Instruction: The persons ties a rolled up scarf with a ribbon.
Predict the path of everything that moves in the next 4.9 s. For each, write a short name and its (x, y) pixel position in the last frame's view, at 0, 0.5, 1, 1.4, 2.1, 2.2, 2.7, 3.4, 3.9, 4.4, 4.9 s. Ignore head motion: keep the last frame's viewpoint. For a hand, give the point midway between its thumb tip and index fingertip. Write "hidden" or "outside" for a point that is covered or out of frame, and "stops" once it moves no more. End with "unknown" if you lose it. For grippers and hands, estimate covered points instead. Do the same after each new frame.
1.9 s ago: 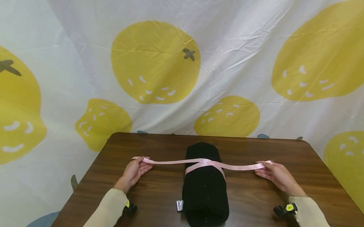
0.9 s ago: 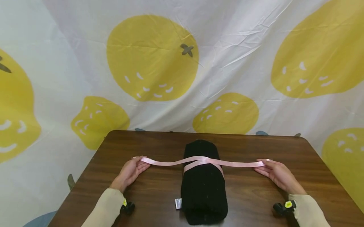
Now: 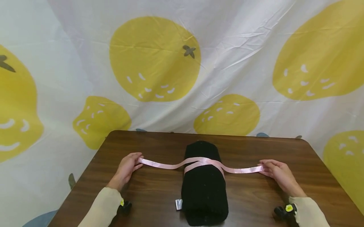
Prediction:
left hand: (146, 152) (154, 148) (177, 148) (193, 150) (200, 153) (199, 154) (198, 155) (200, 155) (197, 158) (193, 160) (191, 162)
right hand: (259, 158) (252, 153) (225, 151) (212, 156) (210, 158) (210, 158) (210, 159) (209, 162) (209, 162) stops

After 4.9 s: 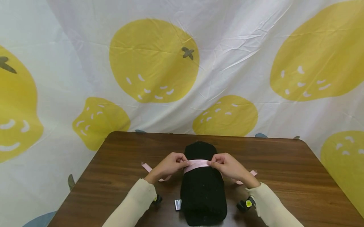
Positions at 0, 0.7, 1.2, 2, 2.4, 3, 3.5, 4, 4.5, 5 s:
left hand: (190, 162) (186, 163) (184, 165) (183, 168) (183, 169) (184, 170) (185, 169) (185, 168) (185, 166) (184, 159)
right hand: (211, 163) (216, 164) (218, 166) (221, 170) (221, 170) (221, 170) (220, 170) (220, 169) (220, 167) (221, 166)

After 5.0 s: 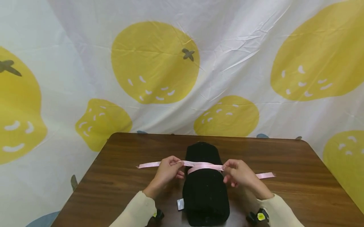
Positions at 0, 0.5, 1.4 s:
left hand: (185, 160) (185, 154) (186, 151)
right hand: (222, 166) (222, 161) (218, 157)

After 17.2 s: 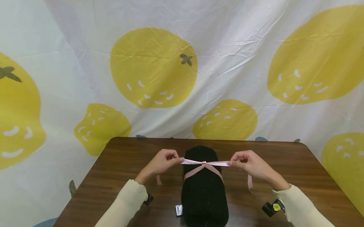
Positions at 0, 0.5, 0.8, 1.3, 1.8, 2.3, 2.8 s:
left hand: (183, 159) (180, 161) (178, 162) (174, 164) (172, 165) stops
right hand: (229, 162) (230, 164) (231, 165) (233, 167) (235, 172) (235, 172) (238, 171)

